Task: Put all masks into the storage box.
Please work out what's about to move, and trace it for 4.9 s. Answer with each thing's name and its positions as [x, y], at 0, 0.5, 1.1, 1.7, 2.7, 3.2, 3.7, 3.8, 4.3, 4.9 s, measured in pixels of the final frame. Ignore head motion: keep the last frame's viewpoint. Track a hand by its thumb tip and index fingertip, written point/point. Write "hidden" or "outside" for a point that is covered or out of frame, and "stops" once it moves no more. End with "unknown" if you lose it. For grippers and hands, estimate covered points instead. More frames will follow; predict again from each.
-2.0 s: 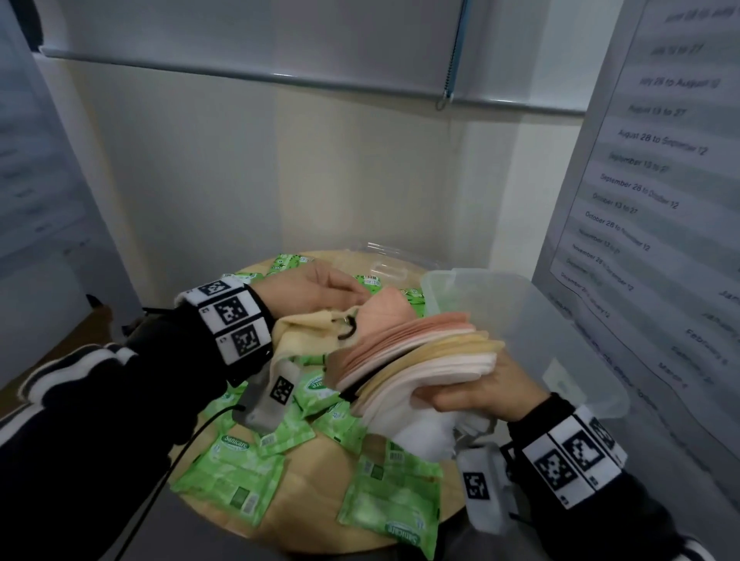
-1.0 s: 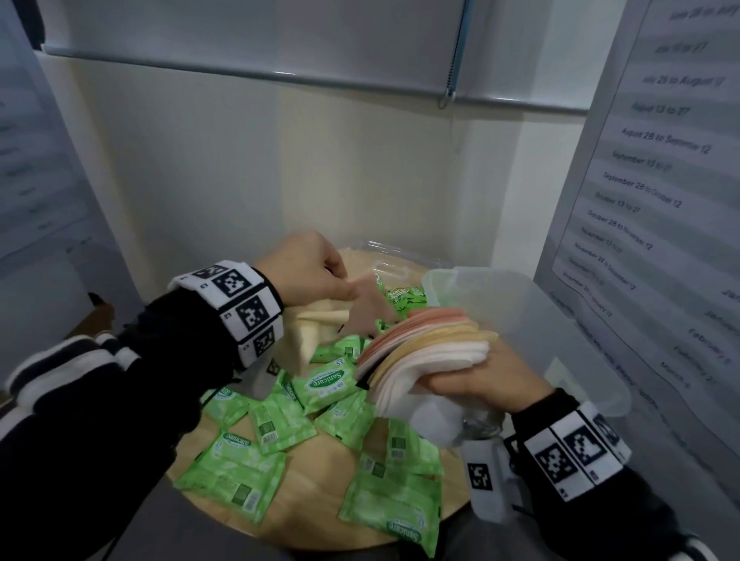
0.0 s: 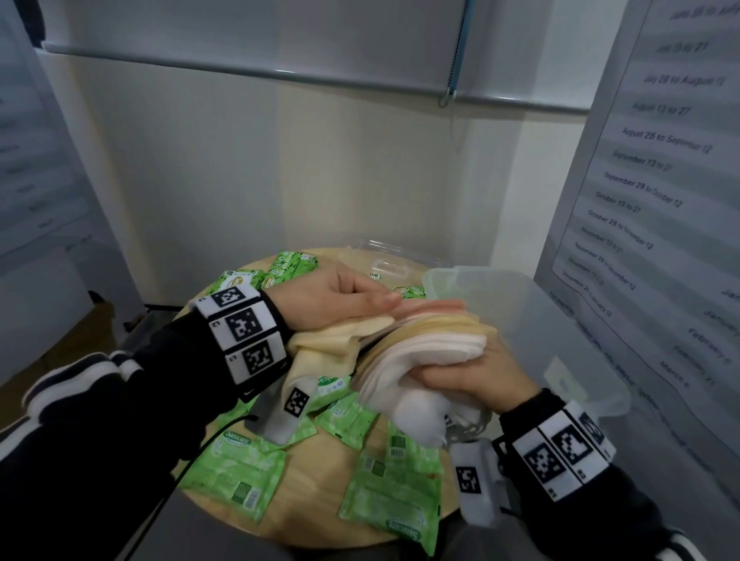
stack of face masks: [421, 361] [428, 348] [421, 392] [420, 382] [437, 365] [434, 362] [432, 396] [435, 396] [416, 385] [423, 364]
beige masks with black ear loops: [326, 349] [327, 365] [415, 340] [412, 334] [357, 265] [346, 301] [407, 350] [410, 350] [408, 338] [361, 272]
left hand: [408, 296]/[409, 316] [381, 329]/[385, 338] [411, 319]/[410, 285] [406, 304]/[402, 297] [349, 233]/[366, 225] [349, 262]/[346, 239] [410, 395]/[428, 379] [413, 408]/[429, 378] [401, 330]/[401, 331] [349, 237]/[367, 213]
right hand: [411, 382]/[413, 349] [426, 341]/[426, 313] [422, 330]/[417, 308] [426, 341]/[410, 320] [435, 349]/[430, 327] [421, 338]/[419, 320] [415, 338]/[403, 345] [416, 339]/[403, 345] [419, 319]/[396, 332] [436, 331]/[423, 329]

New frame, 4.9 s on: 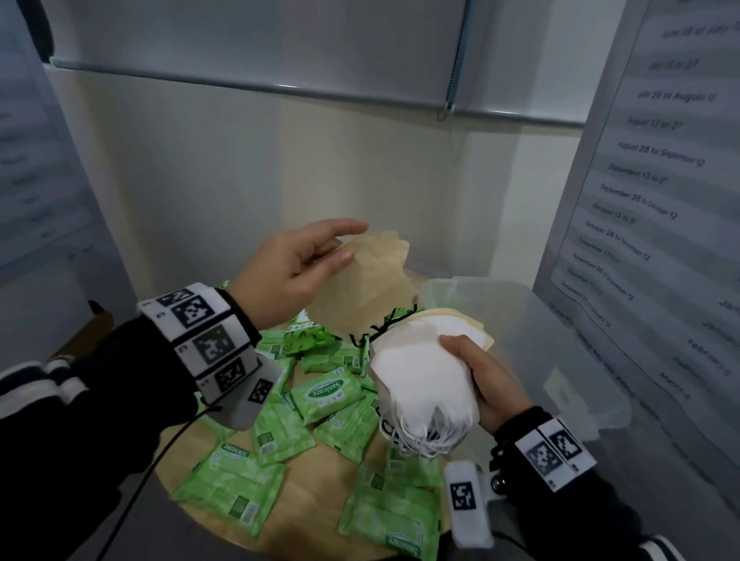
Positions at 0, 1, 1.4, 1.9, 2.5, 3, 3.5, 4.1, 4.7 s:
stack of face masks: [423, 376] [410, 387] [406, 396] [374, 391] [371, 395] [376, 393] [376, 403] [381, 404] [383, 422]
beige masks with black ear loops: [361, 285] [394, 387] [321, 321] [303, 330] [368, 328] [382, 334] [379, 337] [322, 300] [391, 372]
left hand: [349, 250]/[367, 226] [393, 342]/[397, 347] [296, 295]/[319, 297] [338, 308]/[324, 298] [366, 338]/[368, 368] [388, 343]/[379, 366] [379, 355]/[373, 355] [338, 287]/[341, 278] [384, 351]/[383, 338]
right hand: [436, 343]/[422, 341] [406, 348]/[390, 351] [406, 365]/[410, 344] [387, 364]/[414, 297] [379, 380]/[397, 344] [382, 392]/[393, 376] [380, 402]/[378, 379] [386, 406]/[388, 387] [390, 401]/[391, 386]

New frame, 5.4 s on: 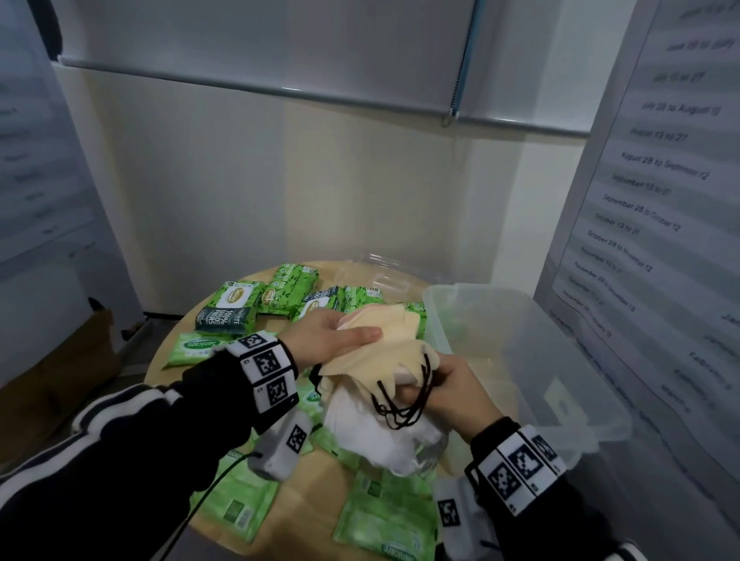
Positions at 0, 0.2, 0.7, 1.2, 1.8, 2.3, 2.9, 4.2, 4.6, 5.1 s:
stack of face masks: [382, 399] [371, 356] [373, 370] [376, 379] [395, 397] [381, 397] [397, 381] [428, 397] [423, 404] [425, 391]
beige masks with black ear loops: [379, 349] [345, 335] hidden hidden hidden hidden hidden hidden hidden hidden
white face mask: [242, 357] [242, 357] [242, 357] [242, 357] [242, 357] [242, 357] [251, 361] [410, 378] [431, 364] [429, 374]
left hand: [382, 334]/[370, 346] [342, 303]/[332, 311] [370, 325]/[372, 326] [383, 353]/[383, 341] [394, 386]/[399, 329] [342, 321]/[355, 345] [246, 382]/[241, 375] [392, 346]/[421, 345] [445, 337]/[430, 333] [440, 332]/[423, 328]
right hand: [390, 399]/[395, 381] [431, 371]/[439, 362] [383, 344]/[389, 319] [376, 351]/[410, 312] [388, 354]/[375, 369] [379, 378]/[369, 378] [400, 363]/[396, 365] [417, 377]/[420, 363] [421, 380]/[424, 372] [421, 363]/[422, 359]

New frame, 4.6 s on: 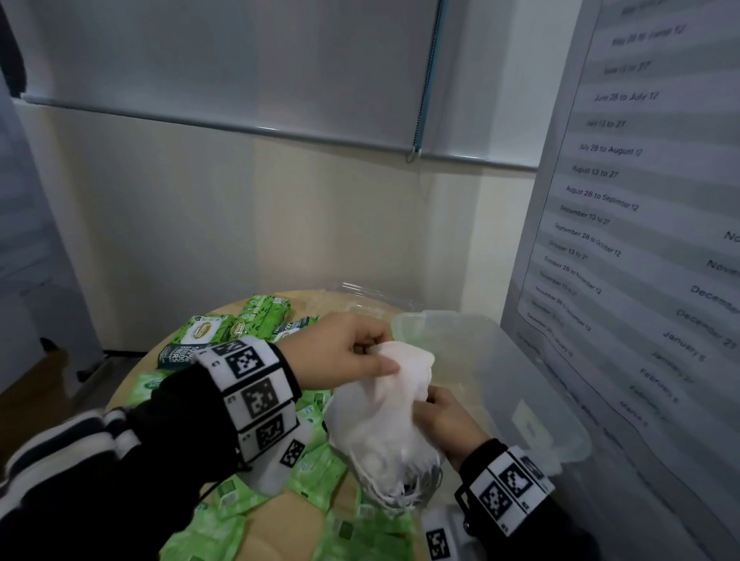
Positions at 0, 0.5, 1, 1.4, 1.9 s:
stack of face masks: [387, 437] [389, 423] [379, 391] [371, 364] [373, 368]
white face mask: [384, 399] [387, 407] [378, 383] [370, 356] [372, 362]
left hand: [403, 369]/[389, 366] [400, 364]/[383, 361] [384, 338]/[367, 347] [367, 308]/[349, 330] [381, 317]/[358, 330]
right hand: [385, 412]/[388, 404] [385, 395]/[386, 391] [400, 353]/[372, 359] [376, 411]/[366, 386] [413, 399]/[409, 360]

